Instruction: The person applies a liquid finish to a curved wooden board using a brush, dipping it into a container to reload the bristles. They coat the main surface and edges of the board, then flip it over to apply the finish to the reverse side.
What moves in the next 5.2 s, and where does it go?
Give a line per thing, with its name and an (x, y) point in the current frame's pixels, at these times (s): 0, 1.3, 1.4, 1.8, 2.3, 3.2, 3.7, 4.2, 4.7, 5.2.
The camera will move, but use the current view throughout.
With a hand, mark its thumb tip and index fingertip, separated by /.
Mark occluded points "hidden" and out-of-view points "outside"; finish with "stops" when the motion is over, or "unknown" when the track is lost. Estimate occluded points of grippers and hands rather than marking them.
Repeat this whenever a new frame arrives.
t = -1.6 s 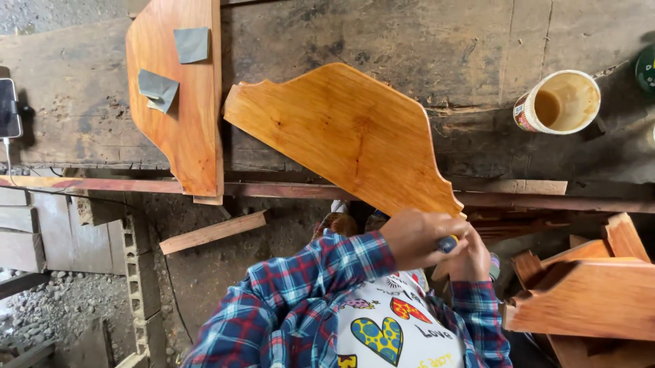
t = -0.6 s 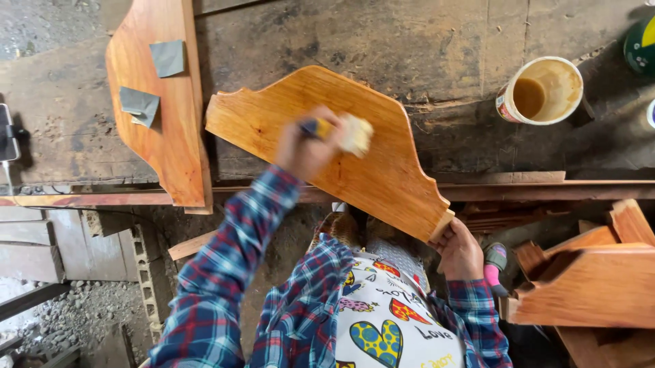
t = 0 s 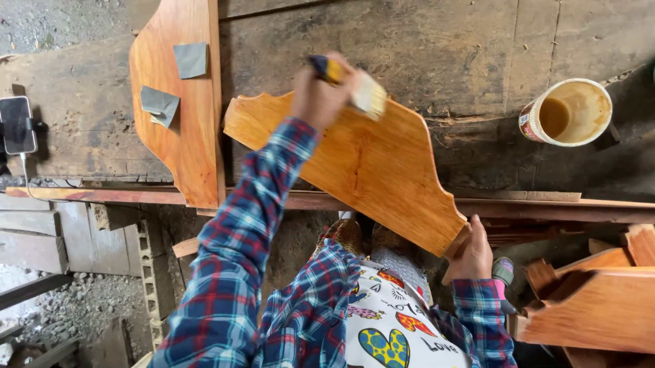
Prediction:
curved varnished wooden board: (348, 164) (357, 152) (356, 154) (356, 163) (355, 166) (354, 165) (328, 142) (339, 160) (336, 151) (341, 157)
paintbrush with yellow and black handle: (348, 82) (221, 52) (207, 54) (239, 99) (258, 125) (255, 166) (387, 216) (202, 118) (460, 228) (468, 211)
left hand: (359, 76)/(350, 79) (182, 50)/(213, 48) (170, 49)/(198, 48) (223, 81)/(229, 92) (269, 111)/(267, 125) (277, 155)/(278, 163) (407, 209)/(388, 217) (210, 90)/(209, 111) (490, 225)/(475, 228) (451, 204)/(465, 210)
right hand: (476, 216)/(459, 215) (488, 211)/(476, 216) (488, 212)/(474, 210) (492, 211)/(473, 214) (485, 210)/(475, 216) (481, 211)/(468, 214) (480, 215)/(475, 225) (480, 214)/(477, 227) (479, 212)/(467, 216) (476, 211)/(462, 216)

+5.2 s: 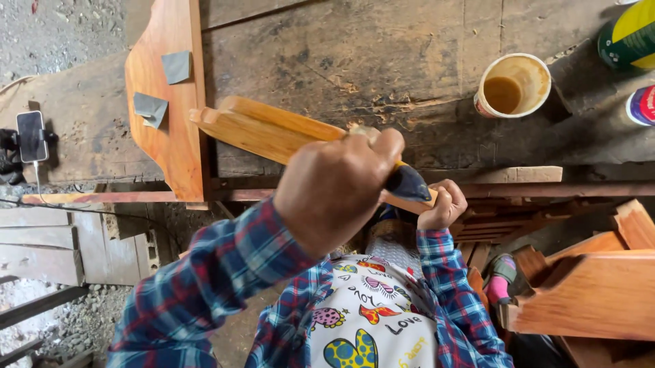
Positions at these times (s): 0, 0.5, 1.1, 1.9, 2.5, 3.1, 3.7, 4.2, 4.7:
curved varnished wooden board: (312, 146) (312, 148) (312, 156) (318, 157) (316, 153) (323, 156) (313, 151) (323, 143) (326, 151)
paintbrush with yellow and black handle: (389, 166) (428, 159) (429, 186) (389, 133) (445, 201) (334, 115) (411, 170) (393, 151) (375, 135)
left hand: (375, 162)/(384, 164) (427, 174)/(418, 156) (424, 196)/(437, 199) (402, 140)/(388, 135) (439, 210)/(456, 197) (346, 119)/(334, 109) (432, 170)/(406, 170) (409, 145)/(402, 149) (403, 124)/(397, 124)
right hand: (441, 190)/(429, 196) (441, 191)/(434, 202) (434, 192)/(428, 202) (440, 188)/(429, 197) (440, 203)/(443, 205) (442, 185)/(430, 194) (443, 179)/(429, 184) (449, 152)/(435, 159) (447, 154)/(436, 164)

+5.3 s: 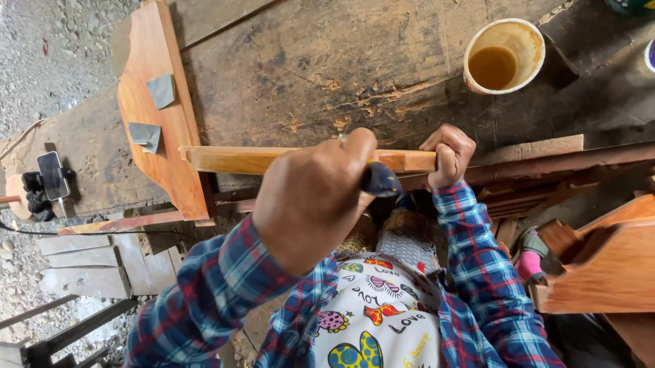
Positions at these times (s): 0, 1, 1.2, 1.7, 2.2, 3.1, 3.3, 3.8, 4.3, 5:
paintbrush with yellow and black handle: (368, 169) (354, 187) (315, 183) (339, 198) (106, 168) (150, 188) (280, 188) (376, 177) (429, 160) (431, 166)
left hand: (380, 172)/(362, 167) (366, 181)/(350, 184) (328, 173)/(304, 188) (345, 188)/(324, 189) (115, 149)/(117, 164) (164, 172)/(160, 174) (304, 182)/(296, 177) (385, 167)/(374, 167) (445, 153)/(434, 160) (445, 158)/(432, 165)

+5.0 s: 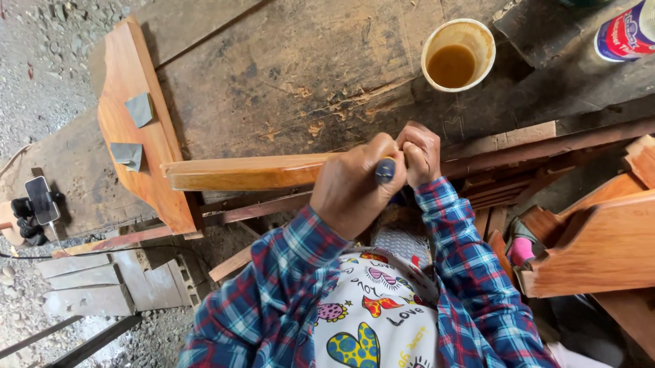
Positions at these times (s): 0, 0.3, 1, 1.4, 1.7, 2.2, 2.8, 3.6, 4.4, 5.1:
curved varnished wooden board: (289, 171) (287, 169) (288, 168) (285, 166) (292, 157) (314, 139) (339, 127) (344, 122) (350, 124) (345, 125)
paintbrush with yellow and black handle: (387, 168) (369, 172) (378, 183) (319, 182) (150, 219) (144, 220) (74, 230) (115, 195) (107, 202) (100, 197)
left hand: (400, 159)/(388, 167) (379, 166)/(370, 171) (387, 183)/(382, 176) (337, 185)/(324, 180) (159, 202)/(158, 211) (137, 210)/(143, 216) (67, 223)/(73, 231) (94, 186)/(107, 193) (112, 199)/(103, 203) (95, 186)/(96, 195)
right hand: (406, 144)/(399, 153) (405, 143)/(397, 152) (406, 142)/(397, 151) (407, 141)/(398, 151) (414, 132)/(404, 145) (436, 118)/(429, 132) (449, 112)/(448, 127) (437, 125)/(443, 135) (446, 123)/(450, 136) (445, 123)/(445, 131)

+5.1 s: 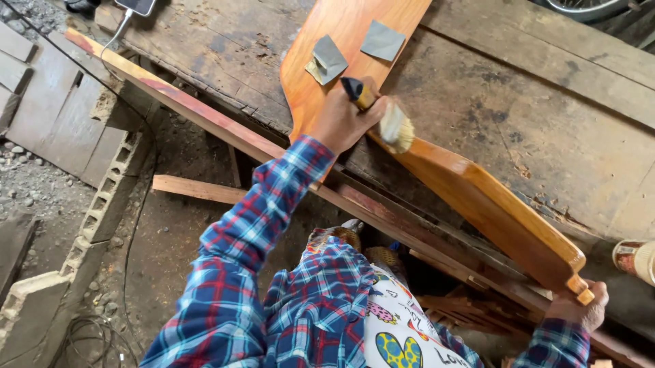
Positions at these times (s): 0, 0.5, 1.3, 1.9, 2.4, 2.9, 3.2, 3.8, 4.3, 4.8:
paintbrush with yellow and black handle: (379, 112) (437, 147) (451, 145) (417, 144) (376, 93) (389, 102) (374, 93) (396, 104) (493, 158) (378, 114)
left hand: (391, 101)/(379, 108) (445, 145)/(441, 142) (456, 134)/(452, 140) (424, 136)/(418, 144) (388, 83)/(375, 98) (396, 92)/(390, 97) (387, 90)/(374, 97) (411, 106)/(394, 123) (510, 155)/(495, 164) (388, 105)/(380, 110)

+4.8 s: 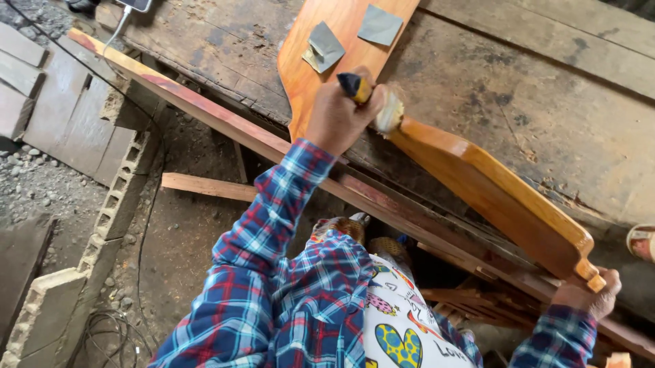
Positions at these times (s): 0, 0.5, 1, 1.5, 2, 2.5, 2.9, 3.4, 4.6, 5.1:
curved varnished wooden board: (493, 196) (488, 193) (485, 192) (464, 183) (461, 187) (457, 178) (458, 181) (455, 178) (470, 191) (475, 193)
paintbrush with yellow and black handle: (372, 99) (374, 99) (456, 135) (629, 299) (510, 189) (564, 326) (450, 217) (546, 284) outside outside
left hand: (382, 90)/(373, 95) (390, 93)/(379, 99) (470, 132)/(457, 137) (653, 300)/(653, 299) (532, 180)/(527, 180) (557, 329)/(575, 330) (463, 218)/(460, 214) (548, 294)/(555, 291) outside outside
right hand: (600, 268)/(594, 276) (600, 271)/(594, 281) (601, 270)/(592, 276) (589, 268)/(576, 269) (588, 262)/(564, 257) (592, 263)/(569, 259) (590, 262)/(568, 259) (590, 261)/(568, 259) (593, 266)/(559, 261) (598, 269)/(562, 264)

